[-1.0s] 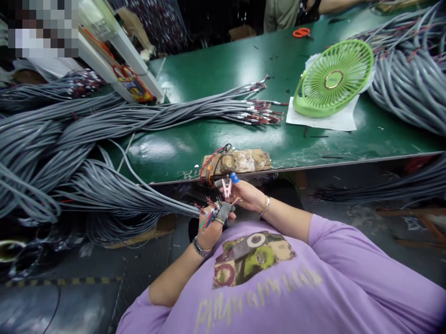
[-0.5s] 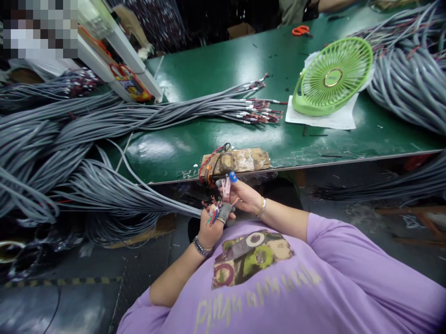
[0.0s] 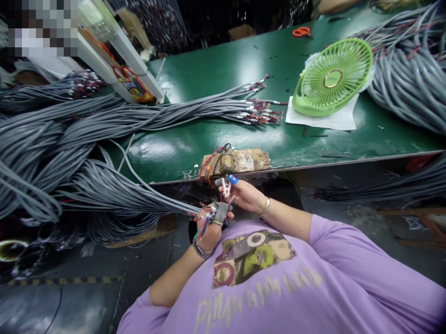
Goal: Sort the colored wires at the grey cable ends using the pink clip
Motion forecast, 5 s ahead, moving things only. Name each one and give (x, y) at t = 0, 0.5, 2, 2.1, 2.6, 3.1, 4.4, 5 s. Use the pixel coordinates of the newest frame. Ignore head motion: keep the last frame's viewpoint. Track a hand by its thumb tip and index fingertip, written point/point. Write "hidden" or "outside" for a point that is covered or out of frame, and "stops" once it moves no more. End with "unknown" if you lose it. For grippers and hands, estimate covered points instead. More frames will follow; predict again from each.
left hand: (224, 206)/(230, 213) (227, 206)/(234, 211) (225, 205)/(230, 211) (226, 205)/(229, 213) (226, 208)/(231, 214) (232, 219)/(233, 221) unknown
right hand: (229, 174)/(221, 184) (229, 170)/(222, 184) (228, 171)/(221, 183) (226, 171)/(222, 182) (231, 170)/(221, 182) (228, 208)/(229, 207) (218, 206)/(220, 205) (221, 203)/(224, 202)

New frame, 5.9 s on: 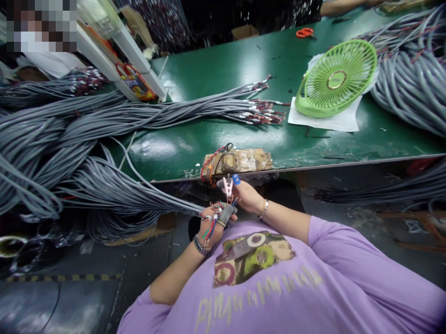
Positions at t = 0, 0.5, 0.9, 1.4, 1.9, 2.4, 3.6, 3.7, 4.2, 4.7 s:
left hand: (231, 207)/(236, 213) (233, 208)/(238, 214) (232, 209)/(235, 216) (227, 206)/(234, 212) (228, 209)/(234, 216) (228, 209)/(233, 211) (224, 210)/(227, 215) (223, 209)/(229, 215) (228, 210)/(231, 213) (230, 210)/(232, 213)
right hand: (233, 173)/(224, 188) (231, 171)/(223, 184) (232, 172)/(223, 185) (231, 171)/(222, 185) (234, 169)/(223, 184) (234, 178)/(226, 192) (225, 204)/(228, 203) (229, 197)/(229, 198) (228, 172)/(223, 185) (230, 170)/(223, 184)

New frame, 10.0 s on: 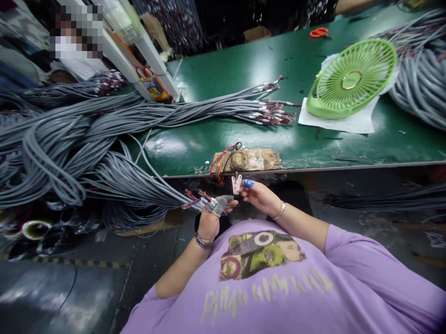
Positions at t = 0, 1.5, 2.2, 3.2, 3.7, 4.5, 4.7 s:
bunch of grey cables with colored wire ends: (187, 200) (190, 208) (193, 211) (187, 205) (190, 208) (195, 201) (198, 200)
left hand: (225, 199)/(231, 199) (228, 204)/(232, 212) (237, 213)/(237, 221) (225, 205)/(230, 211) (227, 207)/(233, 214) (237, 206)/(238, 214) (239, 202)/(240, 211)
right hand: (245, 180)/(241, 186) (233, 207)/(238, 206) (226, 205)/(229, 207) (232, 200)/(230, 201) (226, 201)/(230, 203) (239, 170)/(230, 182) (240, 170)/(227, 183)

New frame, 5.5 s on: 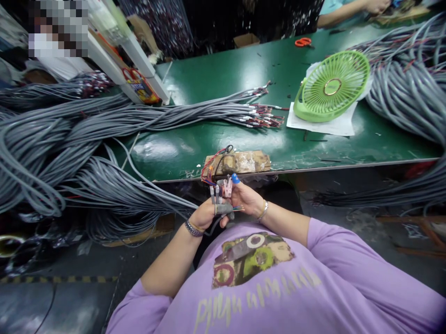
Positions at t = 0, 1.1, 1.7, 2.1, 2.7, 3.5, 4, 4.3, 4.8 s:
right hand: (234, 172)/(220, 186) (228, 176)/(224, 185) (228, 176)/(225, 184) (229, 176)/(224, 185) (229, 177)/(222, 187) (233, 174)/(223, 186) (231, 178)/(224, 187) (233, 178)/(232, 189) (233, 171)/(219, 186)

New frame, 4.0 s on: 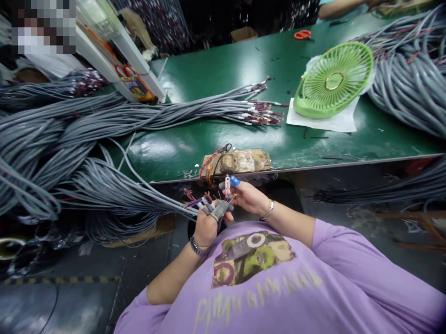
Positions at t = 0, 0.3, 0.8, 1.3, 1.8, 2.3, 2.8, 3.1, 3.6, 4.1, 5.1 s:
left hand: (226, 203)/(230, 210) (227, 203)/(232, 211) (227, 203)/(233, 210) (229, 203)/(232, 216) (227, 207)/(232, 216) (225, 205)/(229, 213) (227, 204)/(232, 212) (227, 206)/(231, 214) (230, 213)/(233, 223) (226, 207)/(232, 217) (218, 205)/(222, 210)
right hand: (229, 178)/(223, 188) (231, 178)/(231, 190) (232, 170)/(218, 187) (231, 171)/(223, 187) (234, 171)/(222, 185) (230, 174)/(222, 186) (228, 173)/(223, 185) (231, 173)/(223, 186) (229, 199)/(230, 203) (226, 203)/(224, 203) (219, 206)/(226, 203)

